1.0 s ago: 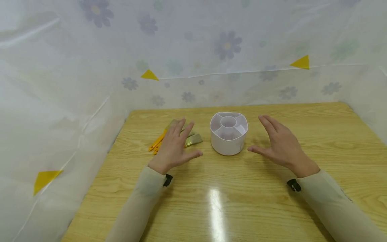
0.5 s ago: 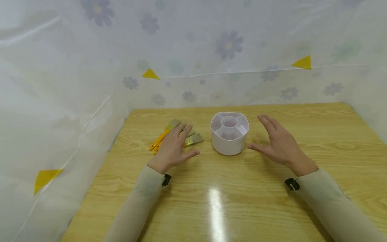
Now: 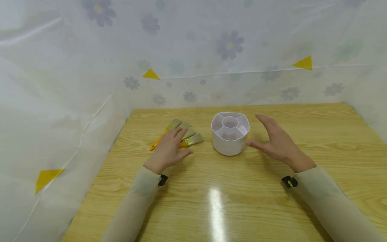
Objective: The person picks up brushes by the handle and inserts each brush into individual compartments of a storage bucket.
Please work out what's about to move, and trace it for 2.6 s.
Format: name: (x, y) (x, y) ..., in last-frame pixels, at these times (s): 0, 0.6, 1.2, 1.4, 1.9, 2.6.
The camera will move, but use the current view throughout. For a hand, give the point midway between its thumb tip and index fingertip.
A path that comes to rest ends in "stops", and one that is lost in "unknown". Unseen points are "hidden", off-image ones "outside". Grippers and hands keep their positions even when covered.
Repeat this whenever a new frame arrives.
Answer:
right hand: (254, 129) (251, 127) (249, 126) (248, 127) stops

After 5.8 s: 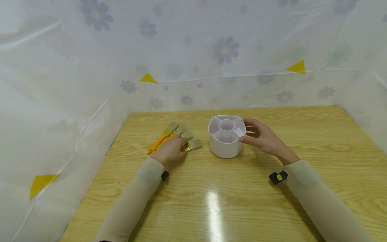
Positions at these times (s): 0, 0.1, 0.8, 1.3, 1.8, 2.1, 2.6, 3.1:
paintbrush with orange handle: (189, 146) (189, 146) (188, 146) (188, 147) (188, 145) (189, 144) (188, 138) hidden
left hand: (190, 149) (190, 148) (190, 148) (189, 148) (189, 147) (190, 146) (189, 140) unknown

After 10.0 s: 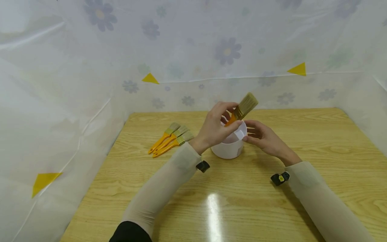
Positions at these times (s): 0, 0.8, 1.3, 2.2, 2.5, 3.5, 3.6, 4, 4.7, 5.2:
paintbrush with orange handle: (239, 113) (237, 118) (236, 121) (236, 124) (235, 125) (235, 128) (235, 128) (235, 130) (234, 133) (234, 134)
left hand: (242, 114) (240, 119) (239, 121) (238, 124) (238, 125) (239, 128) (239, 129) (240, 130) (238, 134) (238, 135)

